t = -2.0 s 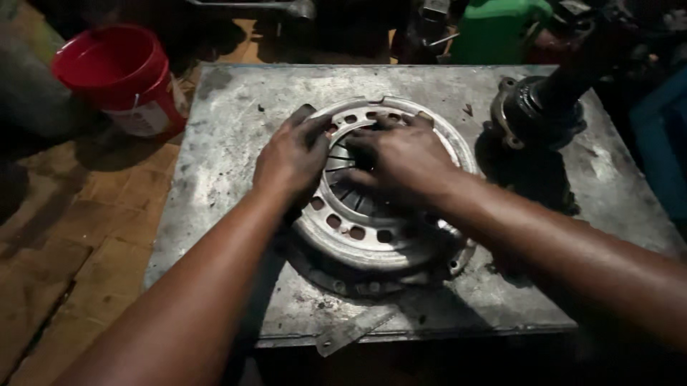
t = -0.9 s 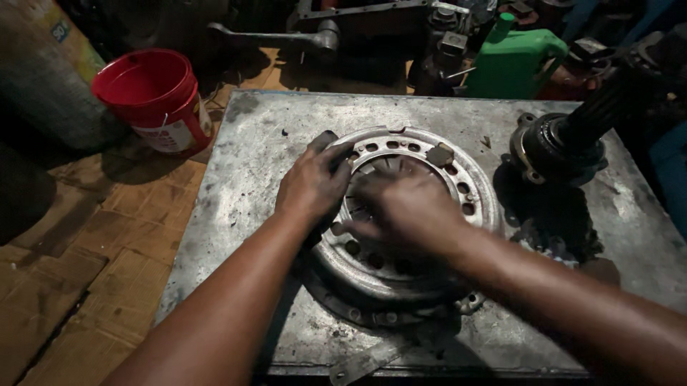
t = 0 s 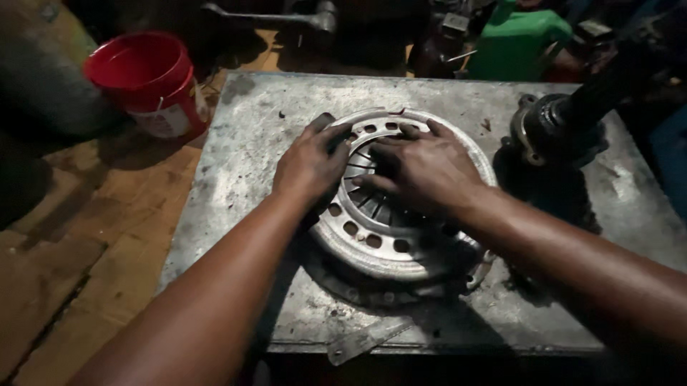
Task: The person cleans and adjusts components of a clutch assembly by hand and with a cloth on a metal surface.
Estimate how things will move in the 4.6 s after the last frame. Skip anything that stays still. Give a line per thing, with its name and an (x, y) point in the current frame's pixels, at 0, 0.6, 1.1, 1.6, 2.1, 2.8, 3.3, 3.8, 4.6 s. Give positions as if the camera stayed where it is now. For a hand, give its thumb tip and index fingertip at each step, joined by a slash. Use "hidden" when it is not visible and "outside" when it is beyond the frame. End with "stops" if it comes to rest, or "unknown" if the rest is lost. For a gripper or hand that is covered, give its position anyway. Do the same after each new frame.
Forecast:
right hand: (358, 191)/(375, 149) (355, 196)/(371, 158) (348, 197)/(369, 166) (352, 202)/(370, 170) (349, 202)/(375, 155) (342, 221)/(360, 175) (353, 195)/(369, 162) (332, 212)/(348, 165) (352, 192)/(364, 147)

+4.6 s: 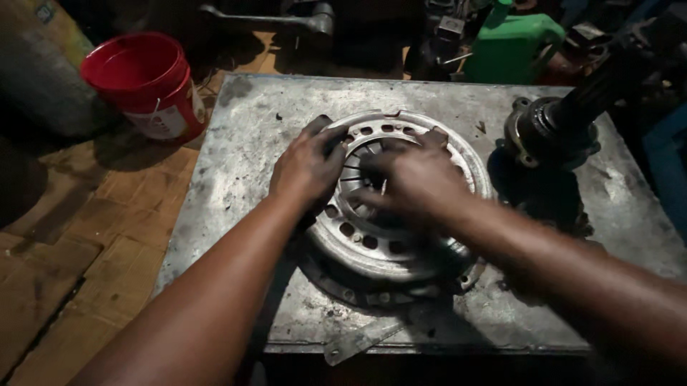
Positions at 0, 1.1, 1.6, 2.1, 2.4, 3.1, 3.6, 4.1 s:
small dark folded sandpaper piece: hidden hidden hidden hidden hidden (393, 121) (400, 115) (382, 146)
left hand: (348, 145)/(334, 128) (342, 149)/(331, 135) (345, 144)/(336, 128) (345, 145)/(340, 126) (343, 150)/(340, 128) (332, 128)/(331, 125) stops
right hand: (348, 190)/(361, 144) (359, 194)/(379, 162) (337, 211)/(342, 155) (364, 188)/(371, 158) (386, 184)/(368, 159) (403, 125)/(393, 99) (413, 113)/(400, 92) (401, 151)/(384, 129)

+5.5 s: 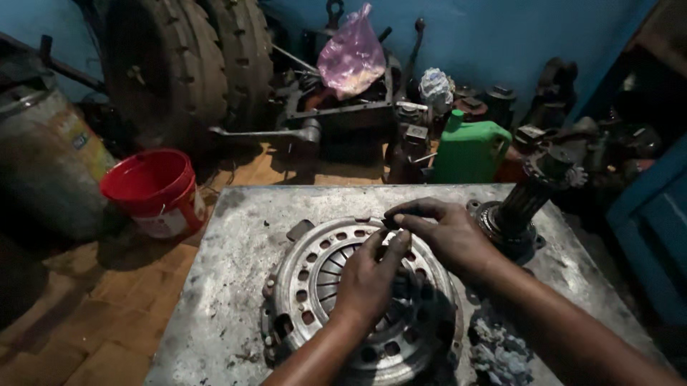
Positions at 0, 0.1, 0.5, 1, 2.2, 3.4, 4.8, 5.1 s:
dirty grey-blue cloth: (499, 346) (499, 346) (496, 342) (490, 308) (335, 226) (319, 313) (384, 235) (409, 343)
small brown sandpaper scrap: (393, 223) (397, 236) (408, 237) (355, 229) (287, 246) (281, 243) (295, 222) (288, 226)
left hand: (406, 238)/(391, 230) (407, 242)/(405, 240) (406, 251)/(403, 243) (347, 242)/(342, 238) (286, 253)/(279, 252) (282, 251)/(278, 246) (295, 231)/(289, 230) (294, 229)/(289, 229)
right hand: (402, 223)/(397, 216) (407, 228)/(398, 224) (501, 328)/(484, 299) (476, 286)/(464, 261) (339, 256)/(339, 244) (361, 329)/(326, 308) (388, 224)/(388, 210) (435, 340)/(407, 318)

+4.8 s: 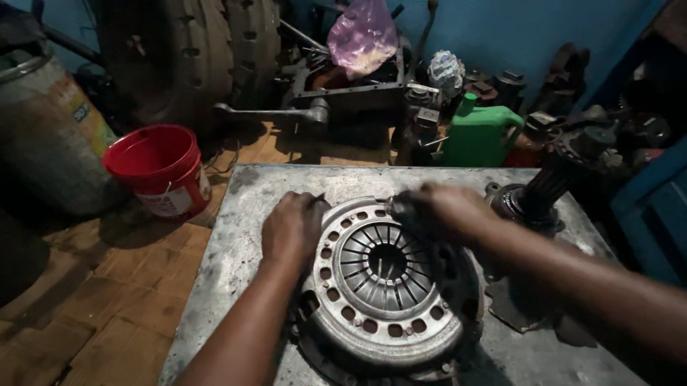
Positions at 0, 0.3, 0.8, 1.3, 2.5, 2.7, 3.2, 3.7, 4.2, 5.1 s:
dirty grey-blue cloth: (413, 212) (436, 318) (480, 131) (329, 340) (329, 241) (345, 326) (324, 218) (445, 303) (441, 334) (526, 314)
small brown sandpaper scrap: (320, 198) (314, 202) (315, 201) (319, 203) (302, 183) (293, 183) (301, 182) (300, 184) (309, 181) (388, 198)
left hand: (320, 208)/(312, 207) (321, 206)/(314, 205) (318, 205)/(309, 202) (322, 206)/(313, 205) (305, 193)/(299, 194) (296, 187)/(290, 190) (301, 188)/(294, 188) (302, 190)/(295, 190) (311, 186)/(304, 186) (385, 196)/(391, 202)
right hand: (416, 202)/(413, 188) (460, 316)/(431, 295) (489, 150)/(485, 127) (376, 353)/(352, 328) (344, 245)/(340, 246) (367, 332)/(356, 332) (342, 231)/(333, 222) (462, 311)/(436, 290) (441, 349)/(427, 322) (403, 222)/(402, 212)

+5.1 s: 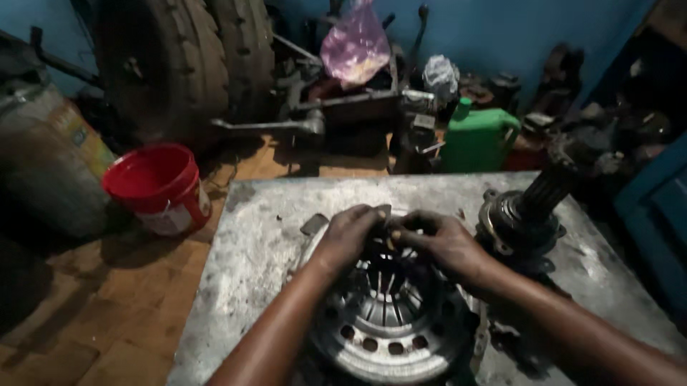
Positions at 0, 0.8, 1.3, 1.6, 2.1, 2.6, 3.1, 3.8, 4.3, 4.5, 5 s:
small brown sandpaper scrap: (383, 212) (451, 238) (466, 271) stops
small dark folded sandpaper piece: hidden (334, 211) (445, 263) (421, 250) (405, 241) (400, 247) (386, 224) (361, 229) (368, 225) (362, 239) (358, 249)
left hand: (380, 210)/(386, 215) (337, 216)/(330, 216) (440, 264)/(438, 258) (420, 259)/(422, 256) (330, 227)/(322, 221) (337, 235)/(327, 223) (338, 236)/(327, 226) (339, 238)/(328, 230) stops
right hand: (399, 235)/(399, 225) (454, 238)/(452, 233) (485, 250)/(486, 244) (424, 252)/(421, 246) (407, 238)/(403, 229) (409, 243)/(399, 234) (386, 222)/(386, 214) (373, 238)/(361, 225) (365, 241)/(363, 226) (368, 248)/(362, 234) (369, 261)/(354, 237)

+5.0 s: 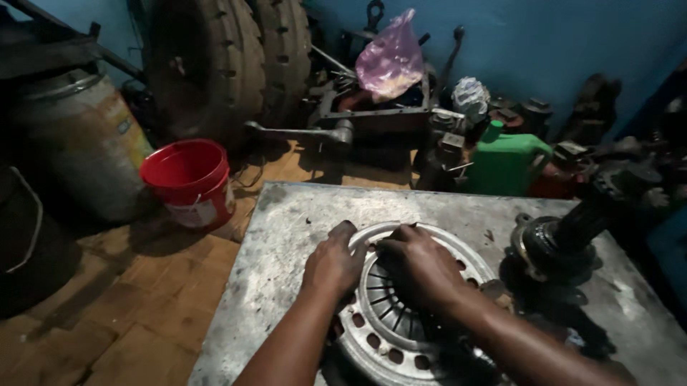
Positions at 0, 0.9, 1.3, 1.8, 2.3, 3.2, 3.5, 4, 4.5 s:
left hand: (364, 242)/(353, 234) (363, 238)/(355, 231) (359, 239)/(349, 232) (360, 238)/(351, 233) (358, 241)/(346, 240) (347, 240)/(344, 243) stops
right hand: (394, 266)/(380, 241) (393, 269)/(376, 252) (401, 258)/(388, 244) (400, 272)/(376, 252) (392, 264)/(380, 248) (394, 260)/(372, 245) (394, 266)/(367, 257) (383, 274)/(355, 266) (376, 280)/(362, 276)

